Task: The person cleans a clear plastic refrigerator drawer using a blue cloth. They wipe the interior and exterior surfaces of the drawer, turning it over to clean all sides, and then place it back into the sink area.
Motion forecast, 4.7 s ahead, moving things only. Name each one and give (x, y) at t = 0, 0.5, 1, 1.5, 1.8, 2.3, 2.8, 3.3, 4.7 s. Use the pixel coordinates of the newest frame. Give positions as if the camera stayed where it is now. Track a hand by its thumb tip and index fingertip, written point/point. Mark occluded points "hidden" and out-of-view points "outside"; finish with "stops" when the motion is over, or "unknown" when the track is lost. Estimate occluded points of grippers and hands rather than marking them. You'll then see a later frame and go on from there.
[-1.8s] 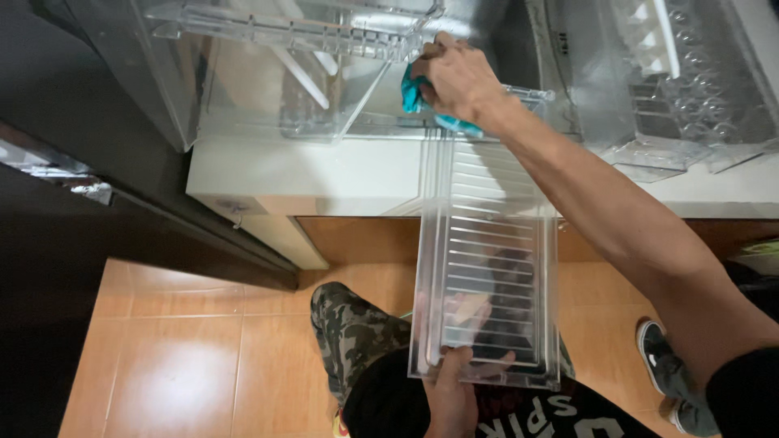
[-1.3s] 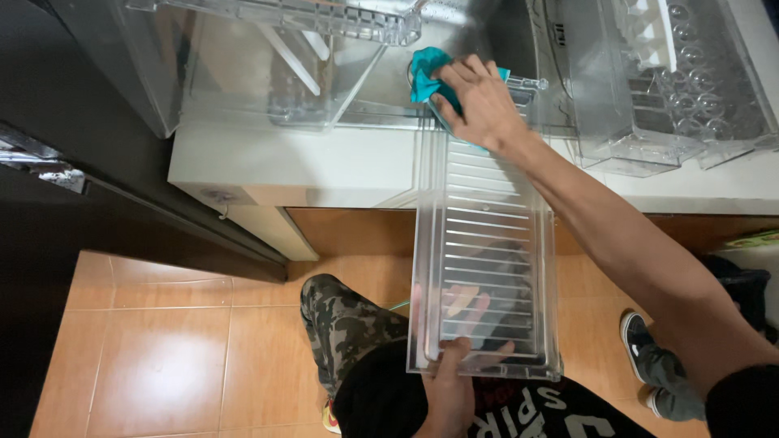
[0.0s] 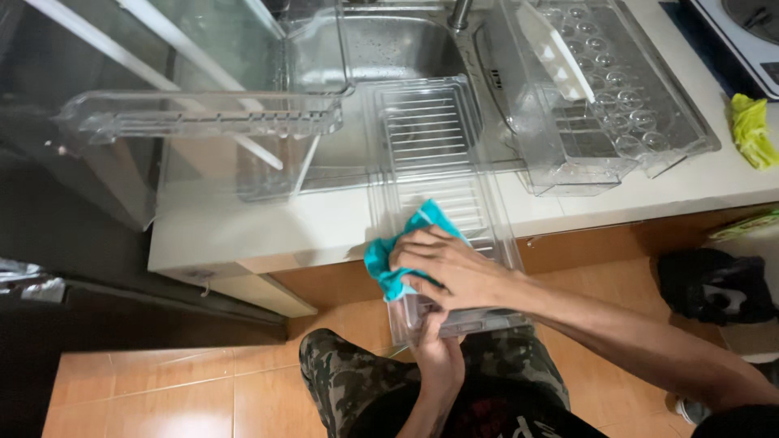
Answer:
clear ribbed plastic refrigerator tray: (441, 201) (437, 200) (441, 182) (437, 180) (439, 179) (440, 177) (440, 170) (439, 174) (438, 176)
turquoise blue cloth: (408, 249) (415, 257) (418, 220) (414, 126) (429, 79) (436, 78) (400, 92) (391, 83) (488, 262)
left hand: (445, 316)/(411, 293) (424, 304)/(423, 298) (438, 283)/(426, 268) (444, 288)/(442, 288) (443, 283)/(429, 279) (452, 299)/(448, 279) (451, 291)/(443, 277) (446, 278)/(433, 267) (447, 284)/(434, 271)
right hand: (406, 289)/(399, 282) (409, 295)/(399, 288) (408, 255)/(396, 216) (399, 150)/(402, 118) (405, 95)/(421, 68) (408, 93)/(426, 69) (384, 121)/(378, 95) (368, 110)/(362, 87) (494, 291)/(479, 270)

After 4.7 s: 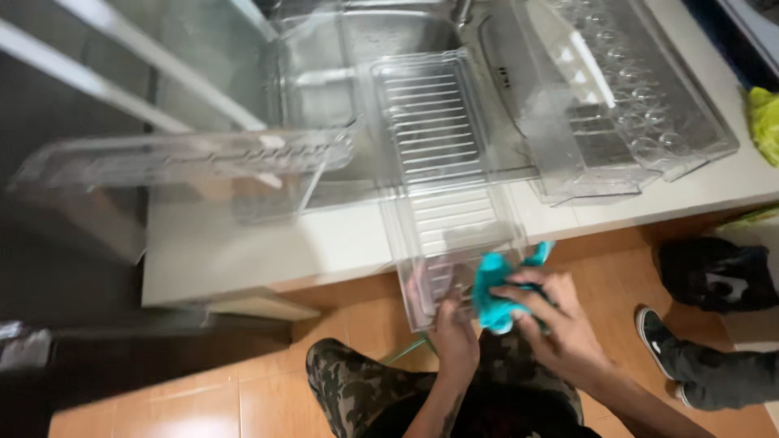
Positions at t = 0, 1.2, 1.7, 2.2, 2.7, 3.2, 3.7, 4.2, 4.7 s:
clear ribbed plastic refrigerator tray: (446, 185) (445, 186) (450, 186) (456, 190) (459, 199) (482, 208) (519, 193) (485, 179) (475, 171)
turquoise blue cloth: (506, 287) (449, 92) (456, 131) (482, 250) (501, 306) (542, 298) (547, 263) (482, 271) (474, 298)
left hand: (458, 299)/(444, 285) (459, 299)/(450, 296) (459, 309)/(456, 298) (426, 298)/(421, 269) (452, 327)/(412, 288) (476, 348)/(416, 297) (556, 360)/(487, 280) (529, 325)/(526, 296) (491, 312)/(495, 318)
right hand: (514, 318)/(497, 295) (425, 104)/(434, 73) (438, 161)/(441, 120) (461, 309)/(462, 240) (544, 321)/(484, 313) (590, 315)/(516, 328) (638, 301)/(551, 317) (605, 334)/(558, 323) (502, 340)/(525, 333)

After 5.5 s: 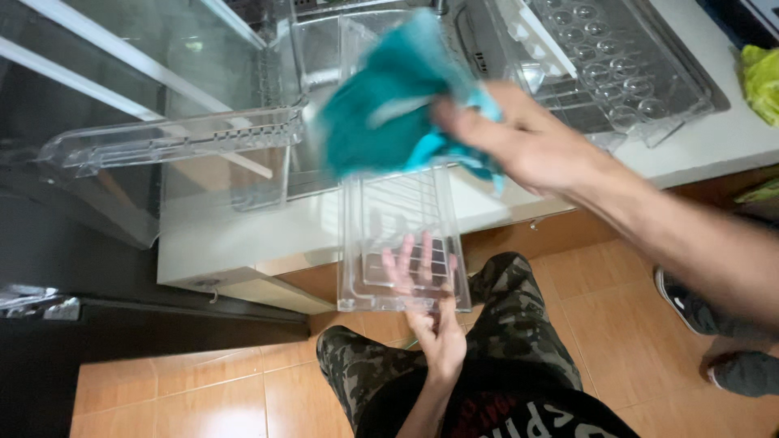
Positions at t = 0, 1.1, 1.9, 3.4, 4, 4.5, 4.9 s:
clear ribbed plastic refrigerator tray: (398, 170) (408, 184) (410, 188) (417, 194) stops
turquoise blue cloth: (402, 107) (437, 189) (477, 192) (412, 251) (380, 176) (367, 107) (375, 161)
left hand: (450, 289)/(394, 261) (427, 295)/(432, 274) (432, 292)/(400, 267) (455, 315)/(448, 296) (462, 326)/(456, 339) (452, 320)/(450, 311) (456, 319)/(448, 310)
right hand: (451, 129)/(400, 118) (447, 238)/(420, 192) (489, 216)/(474, 206) (399, 287)/(378, 253) (356, 199)/(347, 165) (328, 118)/(341, 117) (342, 177)/(340, 151)

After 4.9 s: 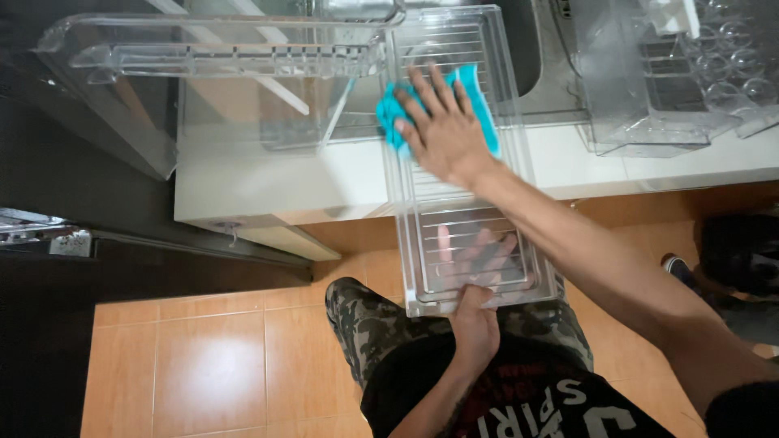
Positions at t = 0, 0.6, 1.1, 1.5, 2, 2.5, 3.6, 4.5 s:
clear ribbed plastic refrigerator tray: (463, 161) (457, 155) (448, 156) (459, 154) stops
turquoise blue cloth: (436, 114) (475, 225) (488, 242) (531, 271) (576, 256) (578, 268) (538, 232) (505, 94)
left hand: (491, 299)/(483, 289) (486, 293)/(466, 267) (478, 293)/(477, 290) (485, 292)/(472, 263) (492, 286)/(449, 238) (499, 293)/(456, 238) (493, 305)/(490, 315) (496, 302)/(483, 315)
right hand: (398, 129)/(394, 96) (443, 259)/(417, 235) (507, 264)/(482, 262) (536, 302)/(520, 280) (589, 270)/(581, 260) (556, 281)/(563, 266) (527, 239)/(530, 231) (508, 101)/(510, 91)

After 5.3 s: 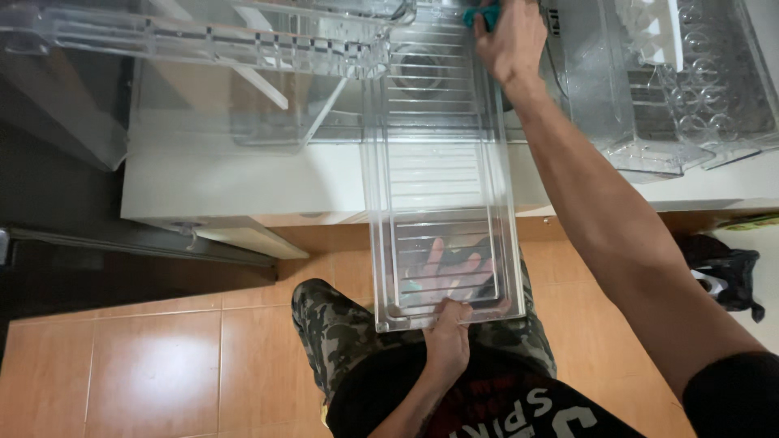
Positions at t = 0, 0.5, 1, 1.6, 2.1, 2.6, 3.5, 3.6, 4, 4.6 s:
clear ribbed plastic refrigerator tray: (438, 165) (439, 164) (439, 167) (441, 170) (439, 171) (445, 167) (475, 135) (501, 127) (539, 161) (466, 125)
turquoise blue cloth: (483, 16) (448, 15) (447, 43) (401, 92) (426, 189) (466, 281) (526, 255) (520, 252) (535, 210) (510, 155)
left hand: (467, 315)/(448, 331) (469, 313)/(469, 305) (462, 318)/(452, 262) (465, 315)/(446, 331) (467, 316)/(466, 322) (454, 307)/(444, 288) (502, 304)/(458, 232) (528, 295)/(499, 256) (523, 326)/(582, 261) (486, 241)/(516, 209)
right hand: (473, 15)/outside (427, 13)/outside (370, 7)/(369, 15) (387, 100)/(385, 94) (400, 205)/(391, 200) (457, 303)/(442, 299) (529, 230)/(506, 189) (537, 220)/(500, 185) (561, 167)/(505, 143) (506, 190)/(498, 144)

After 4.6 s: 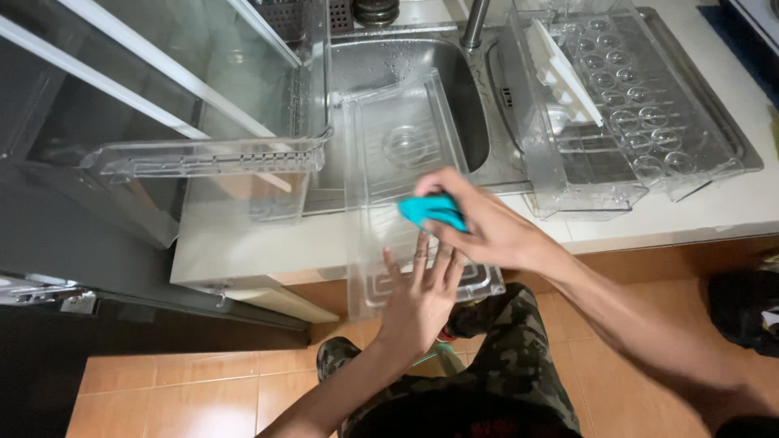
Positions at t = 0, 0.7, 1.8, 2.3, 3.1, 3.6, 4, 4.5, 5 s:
turquoise blue cloth: (433, 212) (390, 229) (397, 80) (379, 177) (411, 234) (474, 259) (466, 219) (436, 118) (413, 69)
left hand: (442, 283)/(460, 254) (445, 275)/(450, 252) (443, 280)/(448, 254) (449, 295)/(456, 255) (484, 311)/(478, 297) (475, 294)/(473, 291) (470, 288)/(463, 298) (453, 291)/(456, 299) (450, 300)/(455, 297)
right hand: (435, 238)/(423, 205) (406, 233)/(372, 235) (388, 91)/(397, 57) (376, 202)/(367, 172) (421, 260)/(394, 233) (495, 291)/(478, 256) (475, 234)/(476, 224) (447, 136)/(451, 126) (418, 82)/(414, 54)

